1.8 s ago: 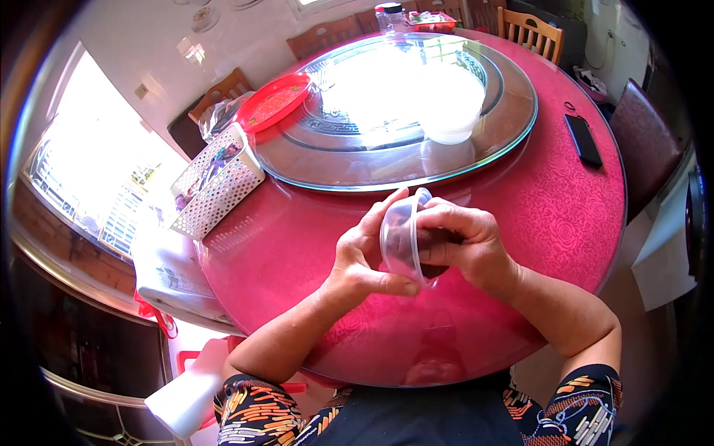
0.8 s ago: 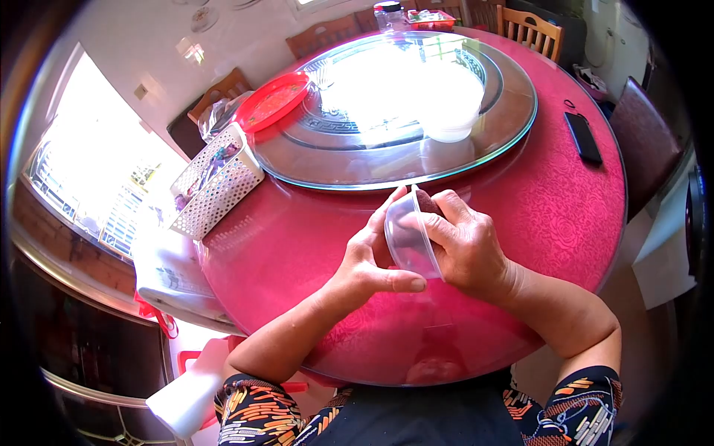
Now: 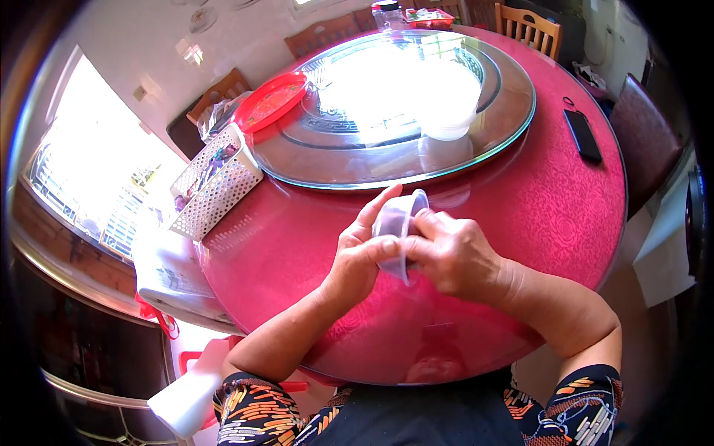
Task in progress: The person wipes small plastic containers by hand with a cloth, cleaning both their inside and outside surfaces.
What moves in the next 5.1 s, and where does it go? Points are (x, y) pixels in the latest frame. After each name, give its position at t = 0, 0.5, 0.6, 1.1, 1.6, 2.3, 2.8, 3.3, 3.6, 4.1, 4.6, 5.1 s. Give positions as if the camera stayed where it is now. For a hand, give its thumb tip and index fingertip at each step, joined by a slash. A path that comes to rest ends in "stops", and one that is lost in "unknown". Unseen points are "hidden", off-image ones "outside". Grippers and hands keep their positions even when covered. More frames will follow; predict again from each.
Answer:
small clear plastic container: (400, 234) (401, 242) (404, 248) (404, 255) (391, 248) (400, 256) (396, 256) (397, 253) (398, 256) (373, 237) (365, 239) (361, 240)
dark brown cloth: (411, 234) (404, 244) (404, 244) (405, 246) (418, 275) (410, 248) (401, 254) (400, 239) (410, 222) (413, 246) (410, 264) (421, 246)
left hand: (395, 242)/(397, 188) (379, 218)/(402, 196) (376, 216)/(413, 209) (380, 210)/(422, 216) (385, 257)/(395, 199) (373, 223)/(409, 206) (374, 224)/(410, 209) (365, 204)/(412, 212) (362, 207)/(409, 213) (346, 215)/(370, 185) (346, 243)/(354, 184) (342, 264)/(355, 174)
right hand: (409, 260)/(404, 245) (404, 269)/(394, 254) (403, 268)/(393, 252) (404, 269)/(394, 252) (404, 270)/(386, 254) (402, 259)/(397, 240) (406, 285)/(394, 275) (411, 261)/(399, 242) (412, 238)/(404, 220) (405, 248)/(399, 230) (407, 261)/(394, 245) (430, 242)/(406, 221)

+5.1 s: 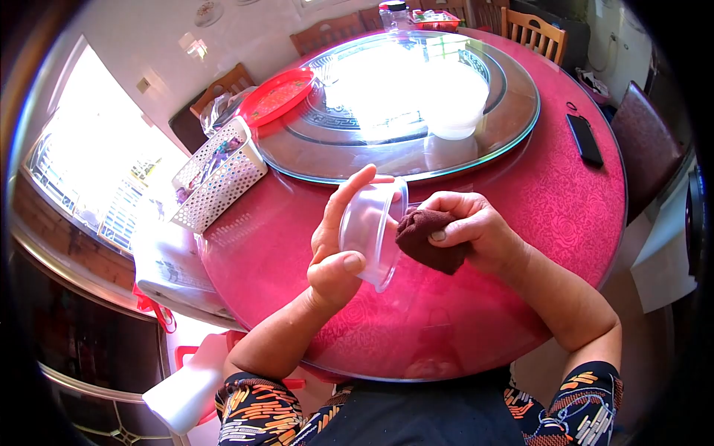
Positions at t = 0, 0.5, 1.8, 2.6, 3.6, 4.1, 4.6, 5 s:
small clear plastic container: (373, 233) (405, 233) (408, 242) (413, 241) (410, 253) (414, 241) stops
dark brown cloth: (430, 241) (442, 227) (432, 215) (428, 215) (423, 230) (429, 220) (432, 233) (427, 222)
left hand: (355, 256)/(366, 168) (404, 271)/(398, 174) (372, 200)/(425, 206) (381, 215)/(416, 196) (390, 209)/(424, 218) (394, 215)/(418, 194) (404, 231)/(409, 195) (398, 216)/(408, 188)
right hand: (439, 236)/(415, 216) (424, 237)/(420, 214) (431, 233)/(426, 220) (425, 233)/(426, 220) (424, 246)/(420, 238) (421, 235)/(422, 222) (419, 240)/(421, 223) (422, 238)/(414, 216)

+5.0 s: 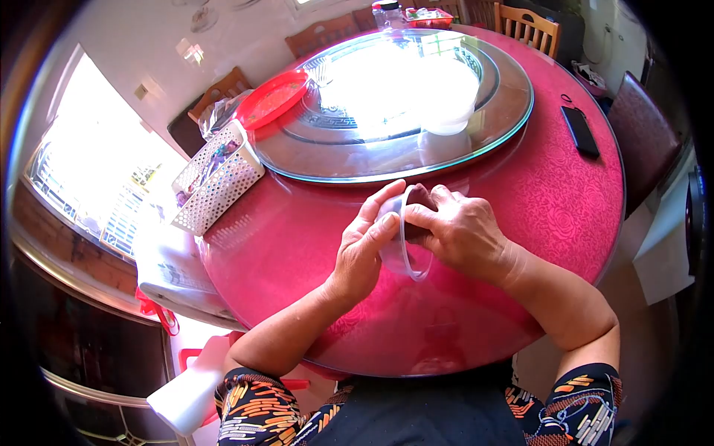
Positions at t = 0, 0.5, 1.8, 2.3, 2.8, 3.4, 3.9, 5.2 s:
small clear plastic container: (404, 233) (405, 249) (400, 248) (401, 250) (397, 238) (399, 253) (381, 229) (268, 193)
dark brown cloth: (418, 216) (403, 240) (400, 246) (402, 260) (417, 239) (403, 272) (410, 227) (416, 227)
left hand: (388, 211)/(399, 184) (379, 206)/(422, 214) (372, 202)/(416, 210) (388, 214)/(414, 204) (370, 201)/(409, 194) (396, 227)/(417, 213) (366, 194)/(385, 191) (238, 176)/(244, 176)
right hand: (414, 233)/(405, 211) (400, 263)/(388, 247) (400, 262)/(386, 251) (406, 271)/(399, 255) (408, 229)/(394, 214) (400, 286)/(385, 273) (418, 245)/(410, 233) (417, 241)/(412, 226)

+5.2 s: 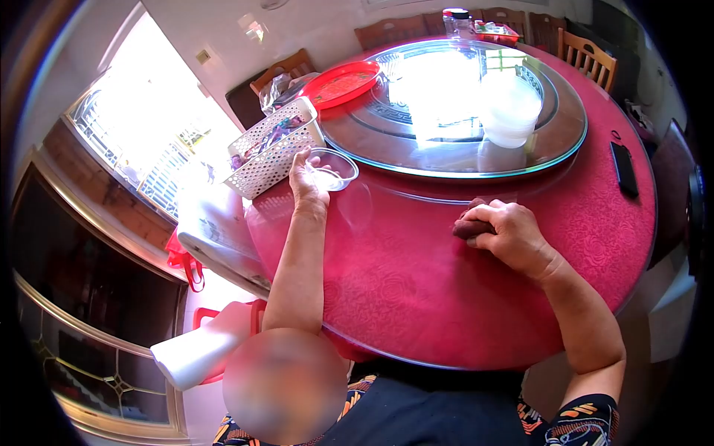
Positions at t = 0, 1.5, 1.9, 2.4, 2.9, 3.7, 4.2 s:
small clear plastic container: (331, 169) (316, 173) (324, 170) stops
dark brown cloth: (471, 224) (473, 225) (474, 217) (488, 209) (491, 208) (491, 208) (510, 189)
small clear plastic container: hidden hidden hidden hidden hidden (525, 35) (464, 187)
left hand: (305, 148)/(308, 150) (345, 175)/(345, 166) (337, 171)/(340, 162) (416, 152)/(419, 144) (514, 111)/(510, 109) (494, 45)/(495, 45) (466, 216)/(463, 204)
right hand: (470, 237)/(467, 223) (475, 243)/(472, 225) (483, 228)/(474, 226) (491, 220)/(486, 216) (496, 215)/(488, 216) (495, 216)/(488, 218) (506, 174)/(499, 167)

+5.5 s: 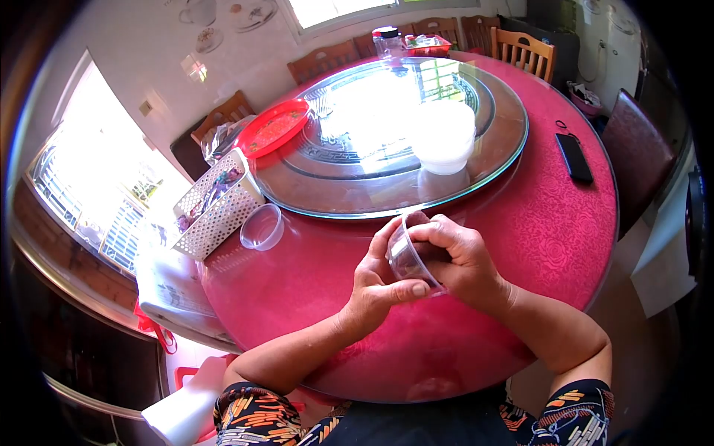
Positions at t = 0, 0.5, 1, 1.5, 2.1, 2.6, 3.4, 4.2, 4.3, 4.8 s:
dark brown cloth: (426, 252) (412, 249) (414, 237) (421, 267) (406, 247) (415, 292) (409, 269) (406, 258) (403, 254) (410, 251)
small clear plastic container: (414, 253) (410, 256) (403, 253) (410, 254) (404, 261) (404, 263) (405, 266) (407, 266) (401, 262) (406, 270)
left hand: (425, 286)/(404, 215) (386, 240)/(419, 229) (389, 252)/(412, 224) (379, 236)/(400, 204) (369, 231)/(413, 223) (384, 242)/(413, 227) (400, 250)/(406, 224) (409, 274)/(409, 221) (400, 264)/(403, 217) (376, 235)/(418, 237)
right hand: (415, 264)/(408, 238) (421, 271)/(404, 254) (413, 259)/(405, 236) (422, 257)/(401, 246) (408, 266)/(396, 249) (405, 293)/(390, 276) (404, 275)/(402, 258) (414, 284)/(412, 277) (414, 266)/(409, 260) (409, 268)/(395, 252)

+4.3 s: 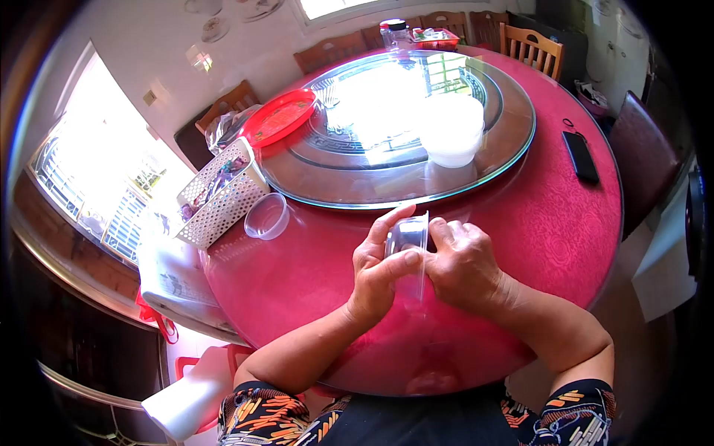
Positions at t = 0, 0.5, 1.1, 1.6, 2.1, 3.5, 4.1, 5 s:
dark brown cloth: (411, 245) (419, 243) (424, 286) (429, 264) (417, 253) (416, 239) (432, 241) (431, 283)
small clear plastic container: (408, 253) (413, 261) (419, 269) (419, 257) (412, 259) (417, 245) (433, 240) (422, 259)
left hand: (408, 255)/(411, 208) (384, 225)/(426, 229) (401, 236)/(431, 223) (391, 235)/(422, 220) (403, 246)/(418, 214) (438, 279)/(412, 197) (445, 280)/(415, 193) (430, 266)/(419, 193)
right hand: (421, 258)/(417, 251) (417, 260)/(403, 243) (414, 292)/(399, 279) (419, 254)/(405, 244) (417, 274)/(410, 265) (413, 256)/(413, 245) (423, 243)/(419, 222) (421, 280)/(403, 265)

